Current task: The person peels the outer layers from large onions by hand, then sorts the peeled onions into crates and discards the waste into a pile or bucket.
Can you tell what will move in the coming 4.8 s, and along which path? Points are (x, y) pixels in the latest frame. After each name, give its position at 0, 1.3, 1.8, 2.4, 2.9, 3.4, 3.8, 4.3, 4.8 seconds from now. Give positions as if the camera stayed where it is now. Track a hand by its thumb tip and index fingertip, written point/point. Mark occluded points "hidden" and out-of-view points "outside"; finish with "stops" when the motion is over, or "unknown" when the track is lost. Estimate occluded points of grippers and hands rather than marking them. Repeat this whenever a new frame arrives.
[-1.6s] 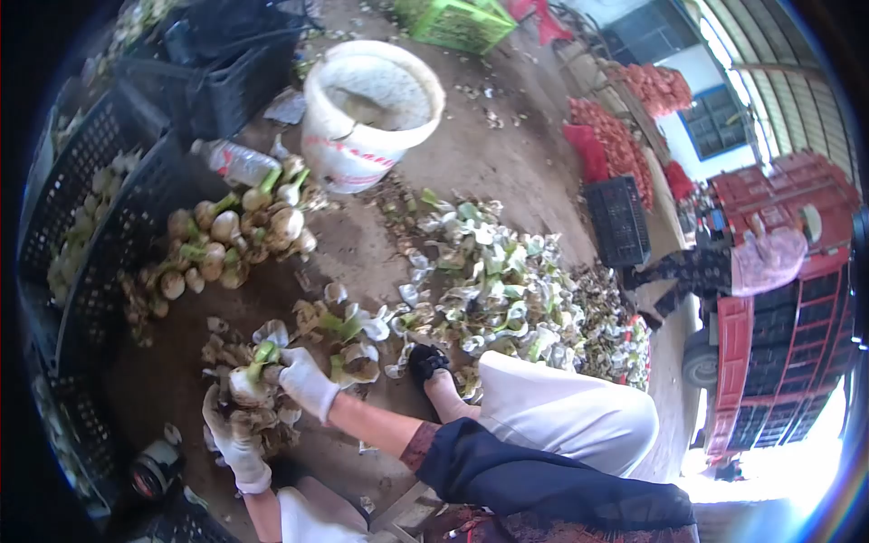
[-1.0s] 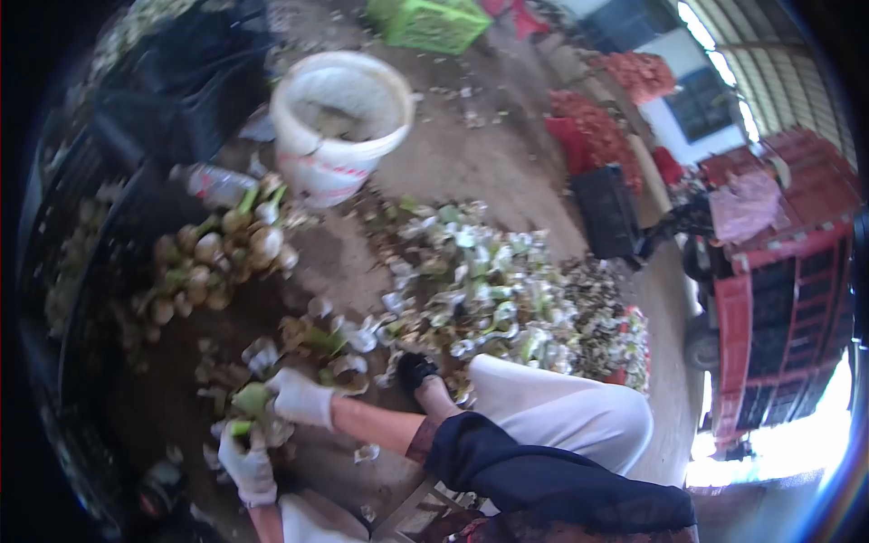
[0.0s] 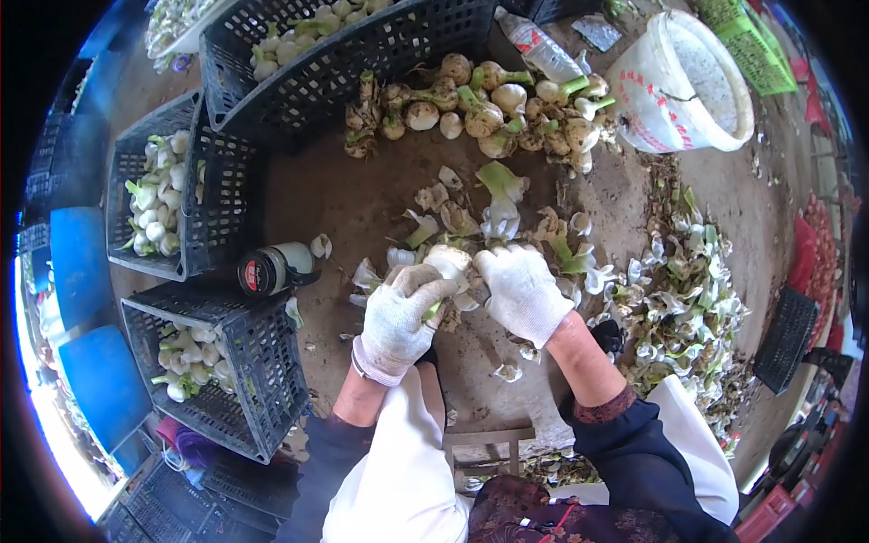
onion with green stalk: (445, 267) (169, 370) (173, 387) (173, 387) (173, 387) (173, 387) hidden hidden hidden
onion with green stalk: hidden (590, 156) (452, 264) (422, 282) (424, 294) (398, 257) (185, 208) hidden hidden
onion with green stalk: hidden hidden (581, 172) (581, 172) (581, 172) (581, 172) (581, 172) (477, 237) (445, 266)
left hand: (441, 304)/(450, 286) (206, 354)/(196, 335) (465, 289)/(439, 239) (393, 263)/(424, 259) (433, 287)/(417, 269) (363, 265)/(368, 253) (188, 256)/(199, 222) (486, 268)/(461, 222) (460, 292)/(432, 238)
right hand: (478, 284)/(487, 271) (593, 172)/(602, 167) (462, 251)/(452, 252) (450, 297)/(443, 274) (452, 289)/(443, 275) (480, 276)/(476, 231) (497, 272)/(492, 243) (493, 235)/(500, 211) (460, 253)/(459, 240)

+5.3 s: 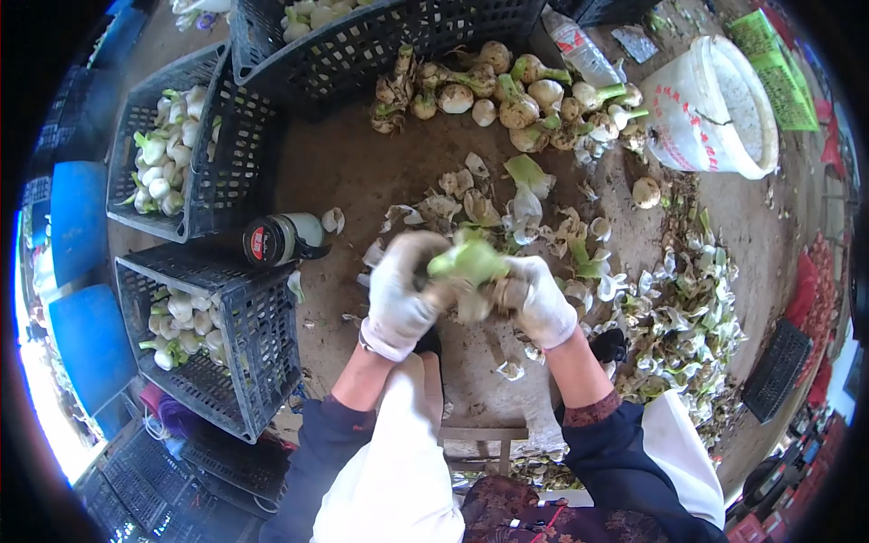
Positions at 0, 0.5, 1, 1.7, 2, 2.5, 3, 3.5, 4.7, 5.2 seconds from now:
onion with green stalk: (462, 276) (425, 253) (377, 229) (325, 260) hidden hidden hidden hidden hidden hidden
onion with green stalk: (646, 193) (646, 193) (646, 193) (646, 193) (648, 192) (471, 248) (456, 259) (451, 263) (452, 267) (121, 353)
left hand: (457, 267)/(447, 246) (388, 245)/(387, 237) (328, 240)/(344, 225) (278, 271)/(286, 259) (178, 311)/(176, 289) (492, 269)/(464, 220) (463, 272)/(454, 238) (408, 241)/(454, 240) (401, 294)/(405, 282) (141, 382)/(156, 319)
right hand: (494, 274)/(478, 265) (507, 249)/(510, 219) (578, 216)/(584, 203) (554, 250)/(542, 228) (649, 203)/(665, 191) (519, 241)/(522, 226) (485, 234)/(479, 216) (480, 244)/(474, 228) (521, 227)/(522, 214) (559, 152)/(577, 139)

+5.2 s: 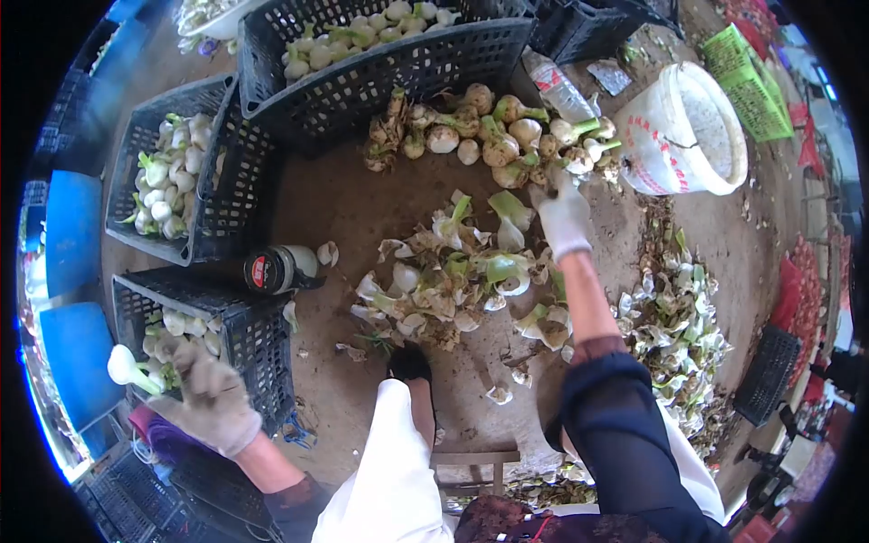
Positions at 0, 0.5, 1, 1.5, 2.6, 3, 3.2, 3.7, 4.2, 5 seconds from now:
onion with green stalk: (124, 365) (146, 358) (146, 358) (146, 358) (146, 358) hidden hidden hidden hidden hidden
large onion with green stalk: (500, 149) (445, 267) (426, 289) (433, 279) (307, 310) (158, 333) hidden hidden hidden hidden
onion with green stalk: (511, 174) (511, 174) (511, 174) (511, 174) (511, 174) (506, 171) (455, 209) (406, 276) (416, 289) (439, 298)
left hand: (145, 393)/(165, 333) (458, 293)/(427, 232) (387, 259)/(428, 261) (410, 286)/(401, 264) (252, 313)/(271, 305) (242, 318)/(236, 291) (440, 284)/(401, 212) (403, 285)/(404, 245) (379, 245)/(399, 242) (417, 324)/(413, 307)
right hand: (537, 187)/(553, 174) (457, 245)/(467, 227) (462, 286)/(456, 257) (467, 307)/(452, 289) (470, 240)/(459, 238) (522, 167)/(535, 154) (497, 193)/(485, 183) (437, 256)/(434, 249) (453, 289)/(438, 275) (516, 242)/(511, 231)

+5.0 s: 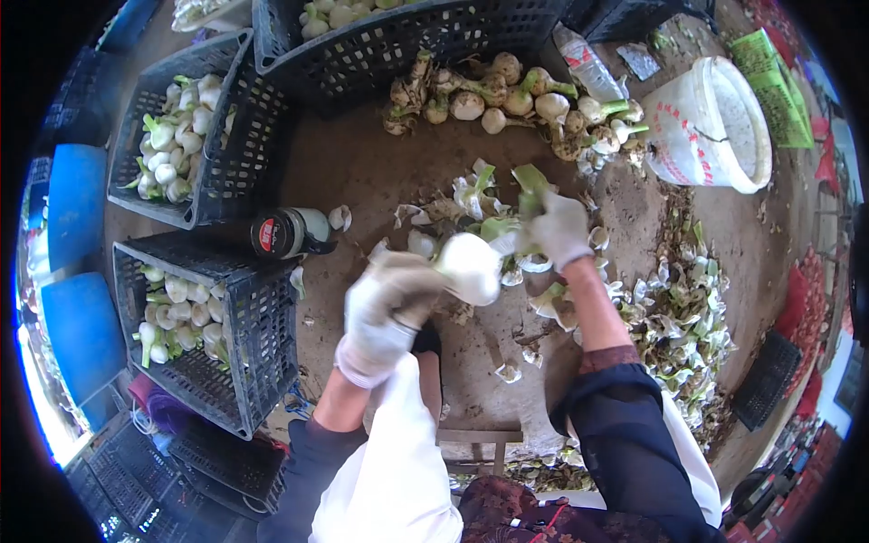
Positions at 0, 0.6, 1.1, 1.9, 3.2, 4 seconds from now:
onion with green stalk: (468, 269) (150, 321) (150, 321) (150, 321) hidden hidden
onion with green stalk: (568, 144) (606, 139) (466, 243) (449, 257) (272, 250) hidden
onion with green stalk: hidden hidden (606, 138) (606, 138) (606, 138) (584, 166)
left hand: (440, 296)/(437, 278) (244, 273)/(265, 240) (478, 275)/(455, 218) (423, 234)/(449, 233) (257, 274)/(255, 258) (522, 251)/(503, 211)
right hand: (540, 216)/(536, 205) (599, 150)/(599, 140) (476, 229)/(472, 215) (482, 271)/(475, 255) (560, 257)/(561, 246) (581, 177)/(590, 167)

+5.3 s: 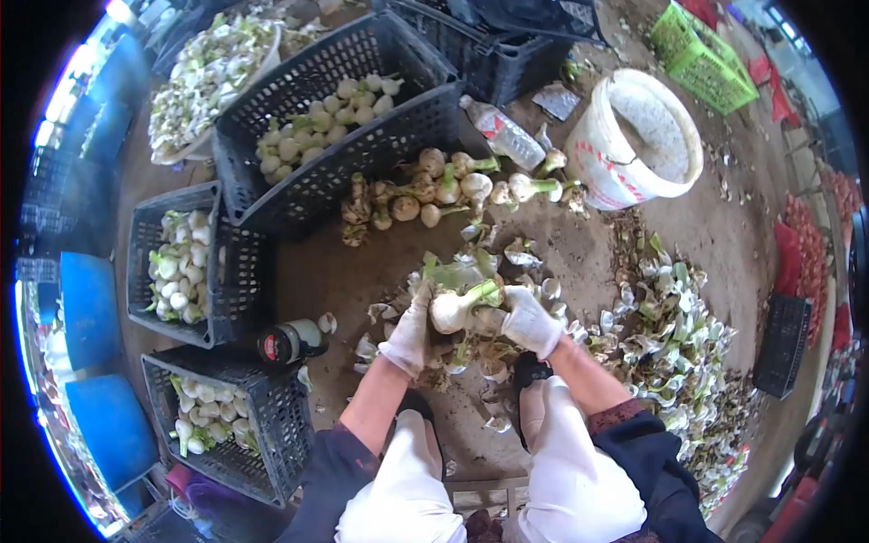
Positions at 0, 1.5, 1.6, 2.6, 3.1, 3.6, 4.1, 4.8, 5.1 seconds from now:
onion with green stalk: (449, 312) (164, 387) (165, 391) hidden hidden hidden hidden hidden hidden
onion with green stalk: hidden hidden hidden (455, 311) (446, 313) (473, 306) (428, 298) (252, 360) hidden
left hand: (429, 279)/(456, 293) (171, 386)/(155, 383) (177, 386)/(158, 381) (470, 329)/(443, 291) (423, 292)/(450, 294) (458, 313)/(451, 297) (411, 314)/(406, 300) (238, 376)/(227, 369) (383, 331)/(379, 314)
right hand: (478, 313)/(471, 306) (580, 202)/(574, 205) (579, 199)/(572, 198) (461, 291)/(453, 284) (479, 317)/(468, 299) (494, 311)/(477, 299) (523, 271)/(523, 249) (533, 272)/(534, 254) (530, 188)/(535, 174)

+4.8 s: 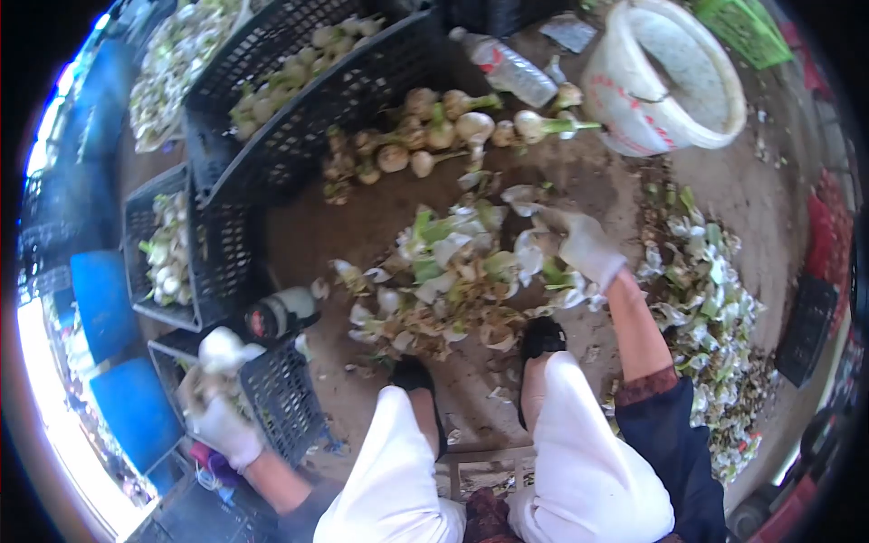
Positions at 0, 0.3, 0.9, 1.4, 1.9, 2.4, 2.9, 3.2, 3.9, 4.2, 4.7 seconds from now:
onion with long green stalk: (530, 126) (541, 123) (440, 274) (436, 284) (438, 293) (445, 261) (410, 272) (341, 290) (176, 408) (183, 397) (183, 397)
onion with dry stalk: (474, 128) (474, 128) (474, 128) (474, 128) (474, 128) (474, 128) (474, 128) (474, 128) (474, 128) (472, 144) (437, 268)
left hand: (208, 371)/(199, 363) (343, 318)/(340, 296) (468, 296)/(425, 247) (413, 283)/(446, 266) (403, 259)/(454, 262) (412, 254)/(398, 229) (380, 302)/(374, 276) (303, 303)/(338, 285) (186, 403)/(171, 400) (374, 297)/(355, 257) (453, 293)/(420, 234)
right hand: (540, 231)/(543, 208) (538, 129)/(544, 111) (452, 252)/(466, 215) (462, 260)/(458, 238) (476, 287)/(462, 248) (487, 271)/(472, 263) (557, 201)/(556, 192) (499, 239)/(496, 193) (497, 162)/(489, 144) (474, 152)/(469, 133) (440, 250)/(444, 240)

